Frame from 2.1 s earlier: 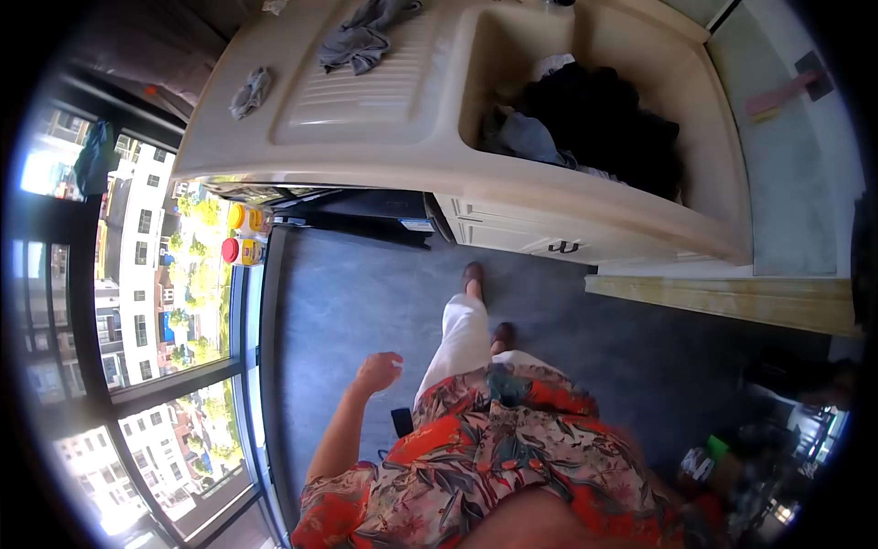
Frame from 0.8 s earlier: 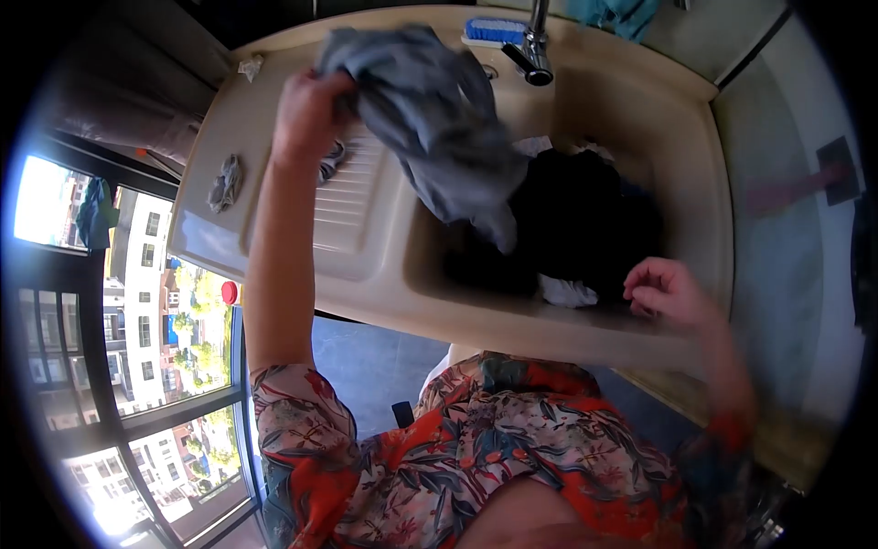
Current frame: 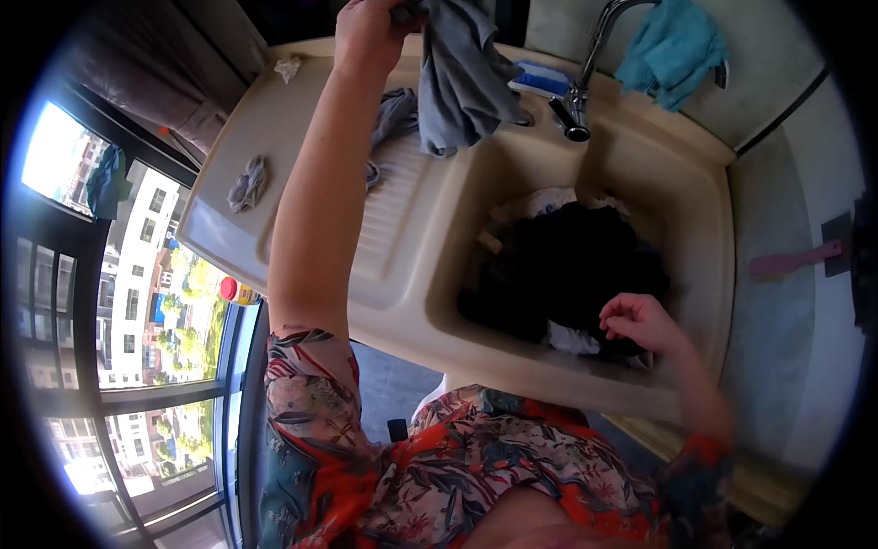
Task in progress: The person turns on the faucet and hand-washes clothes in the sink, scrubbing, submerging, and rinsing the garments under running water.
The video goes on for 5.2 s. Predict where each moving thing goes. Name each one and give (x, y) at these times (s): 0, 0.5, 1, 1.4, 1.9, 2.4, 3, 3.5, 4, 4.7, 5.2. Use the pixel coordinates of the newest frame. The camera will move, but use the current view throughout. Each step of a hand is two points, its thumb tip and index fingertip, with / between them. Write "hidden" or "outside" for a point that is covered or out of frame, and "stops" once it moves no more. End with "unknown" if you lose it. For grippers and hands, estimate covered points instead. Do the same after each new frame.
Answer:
blue-gray garment: (460, 75) (425, 113) (436, 114) stops
gray cloth: (391, 124) (391, 124) (313, 107) (317, 128) stops
bundle of mostly black clothes: (565, 272) (565, 272) (565, 272) (565, 272) (565, 272) (565, 272) (565, 272) (576, 287) (592, 279) (591, 268) (571, 278)
left hand: outside (359, 153)/(338, 120) (314, 97)/(282, 89) (389, 178)/(367, 154) stops
right hand: (608, 321)/(604, 318) (604, 325)/(599, 320) (594, 200)/(592, 191) (550, 125)/(555, 96) (678, 140)/(671, 136) (693, 139)/(687, 130) (617, 252)/(611, 239) (622, 228)/(630, 221) (639, 234)/(641, 224) (641, 233)/(644, 223) (591, 277)/(593, 239)

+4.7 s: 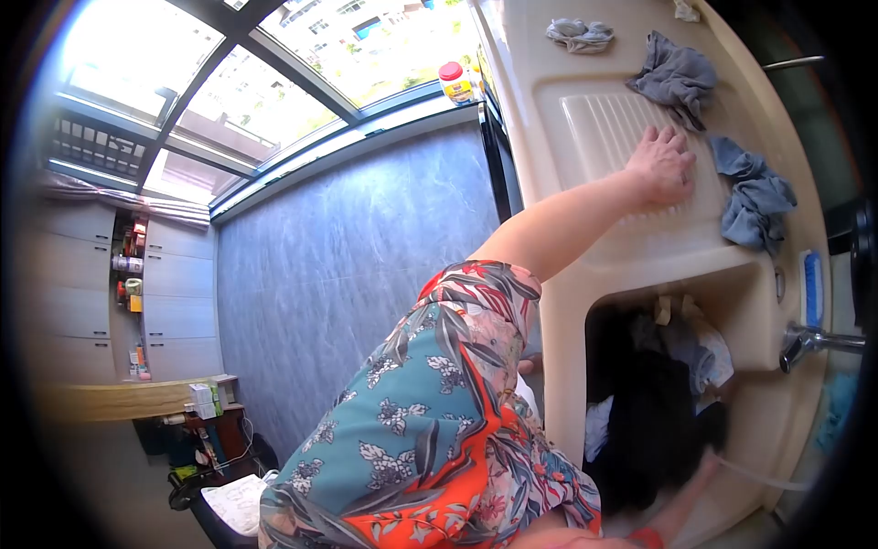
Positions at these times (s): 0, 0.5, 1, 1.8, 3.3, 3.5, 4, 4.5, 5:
gray cloth: (675, 78) (675, 78) (675, 78) (675, 78) (675, 78) (675, 78) (699, 75) (715, 64) (715, 64)
small light gray sock: (580, 36) (580, 36) (580, 36) (580, 36) (580, 36) (580, 36) (580, 36) (580, 36) (636, 18)
left hand: (690, 188)/(688, 161) (690, 188)/(688, 164) (690, 187)/(692, 158) (689, 185)/(692, 156) (692, 186)/(696, 159) (687, 184)/(693, 156) (708, 92)/(708, 59) (653, 55)/(658, 27) (630, 21)/(626, 1)
right hand: (696, 448)/(705, 446) (664, 432)/(697, 418) (679, 451)/(694, 438) (745, 454)/(744, 447) (718, 436)/(715, 428) (714, 424)/(718, 420) (683, 418)/(692, 416) stops

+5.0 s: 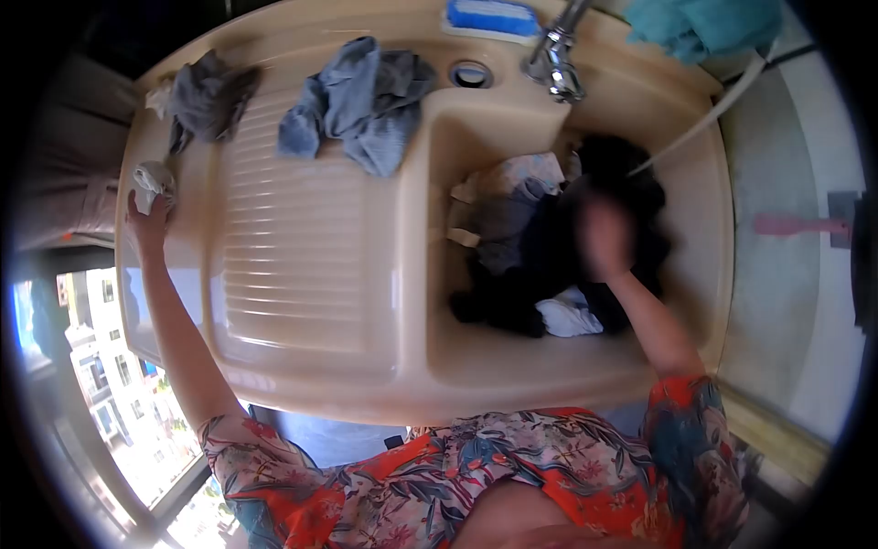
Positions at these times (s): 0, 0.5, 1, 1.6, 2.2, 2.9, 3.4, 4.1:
bundle of mostly black clothes: (560, 244) (557, 245) (564, 255) (536, 243) (488, 223) (533, 247) (515, 217) (557, 255)
left hand: (154, 198)/(134, 192) (570, 248)/(585, 210) (557, 266)/(570, 246) (599, 246)/(602, 203) (594, 174)/(580, 157) (548, 262)/(534, 245) (532, 264)/(520, 249) (563, 254)/(559, 218)
right hand: (585, 219)/(585, 204) (580, 211)/(580, 198) (617, 220)/(615, 221) (614, 200)/(611, 176) (605, 185)/(611, 182) (559, 230)/(568, 211) (609, 161)/(616, 155) (673, 274)/(674, 263)

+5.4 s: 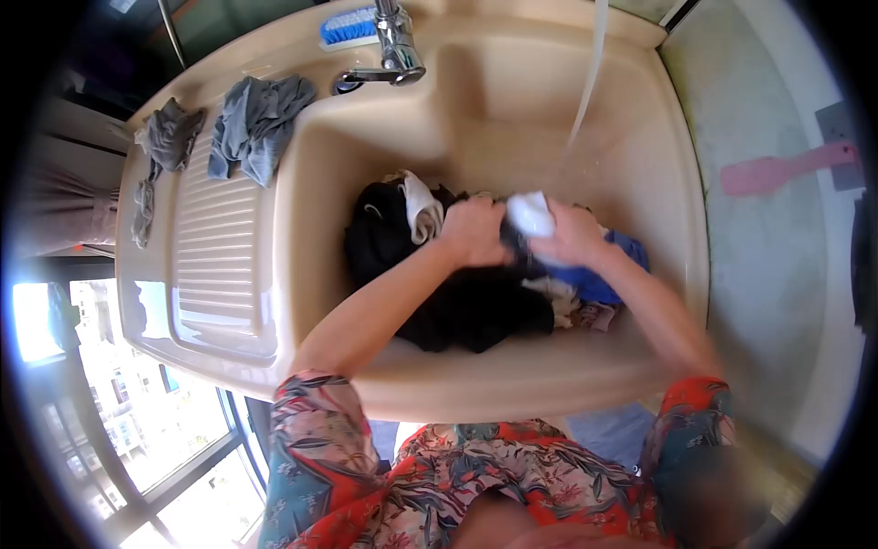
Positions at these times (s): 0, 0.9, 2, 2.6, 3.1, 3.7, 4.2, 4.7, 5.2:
bundle of mostly black clothes: (480, 268) (485, 233) (481, 248) (475, 247) (465, 268) (486, 258) (508, 247) stops
left hand: (506, 253)/(494, 219) (518, 184)/(512, 171) (506, 254)/(491, 227) (484, 188)/(463, 157) (462, 256)/(455, 225) (510, 242)/(506, 216) (499, 163)/(492, 160) stops
right hand: (532, 247)/(543, 201) (530, 171)/(536, 157) (527, 244)/(541, 207) (551, 153)/(550, 155) (503, 211)/(505, 203) (544, 223)/(548, 206) (542, 136)/(540, 133) (544, 129)/(539, 125) (546, 127)/(540, 123)

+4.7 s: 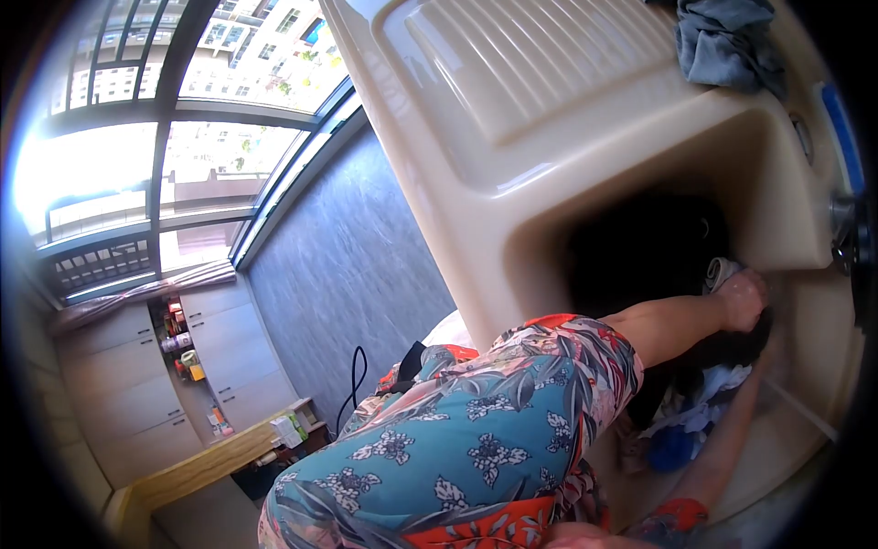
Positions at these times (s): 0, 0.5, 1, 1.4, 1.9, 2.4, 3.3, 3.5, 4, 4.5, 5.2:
bundle of mostly black clothes: (665, 329) (667, 332) (664, 331) (664, 331) (664, 331) (664, 331) (663, 330) (662, 331) (657, 329) (675, 354) (687, 336)
left hand: (755, 317)/(757, 306) (754, 318)/(755, 306) (753, 318)/(756, 306) (753, 319)/(755, 306) (754, 317)/(755, 306) (754, 318)/(755, 305) (753, 316)/(754, 306) (753, 316)/(753, 305) (751, 318)/(753, 308) (744, 376)/(745, 345) (752, 357)/(760, 325)
right hand: (771, 323)/(772, 313) (773, 324)/(774, 314) (775, 326)/(776, 316) (775, 326)/(776, 315) (776, 327)/(777, 316) (776, 329)/(777, 317) (775, 329)/(775, 317) (774, 324)/(774, 314) (763, 336)/(764, 338) (721, 391)/(727, 390) (747, 349)/(760, 348)

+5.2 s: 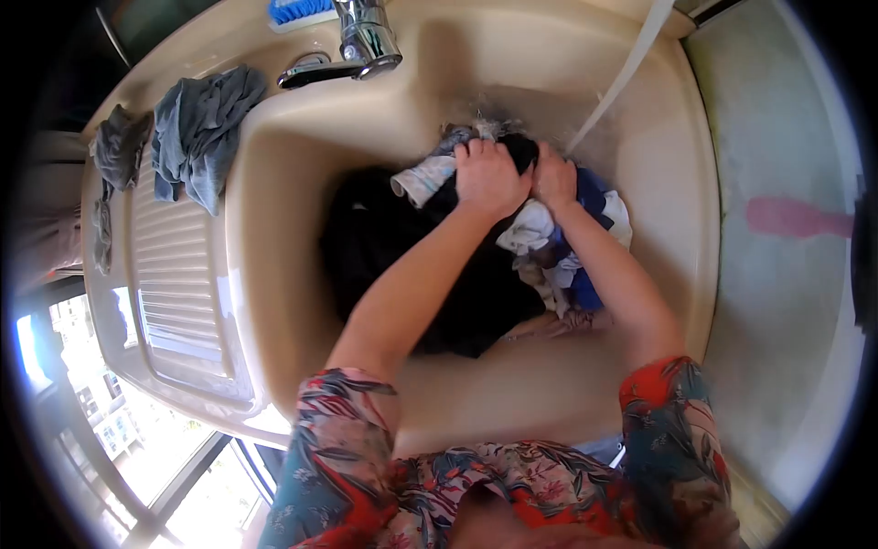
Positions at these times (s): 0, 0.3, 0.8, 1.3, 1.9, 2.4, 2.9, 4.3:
bundle of mostly black clothes: (477, 244) (484, 236) (475, 297) (468, 266) (473, 247) (464, 285) (467, 258) (470, 283)
left hand: (525, 171)/(495, 154) (522, 106)/(487, 88) (501, 296)/(492, 235) (499, 276)/(498, 242) (494, 124)/(486, 118) (529, 230)/(500, 174) (490, 312)/(500, 266) (529, 279)/(516, 224)
right hand: (528, 166)/(536, 147) (546, 122)/(560, 118) (523, 280)/(540, 251) (521, 253)/(536, 237) (521, 116)/(526, 106) (546, 254)/(550, 230) (519, 305)/(527, 280) (546, 257)/(565, 244)

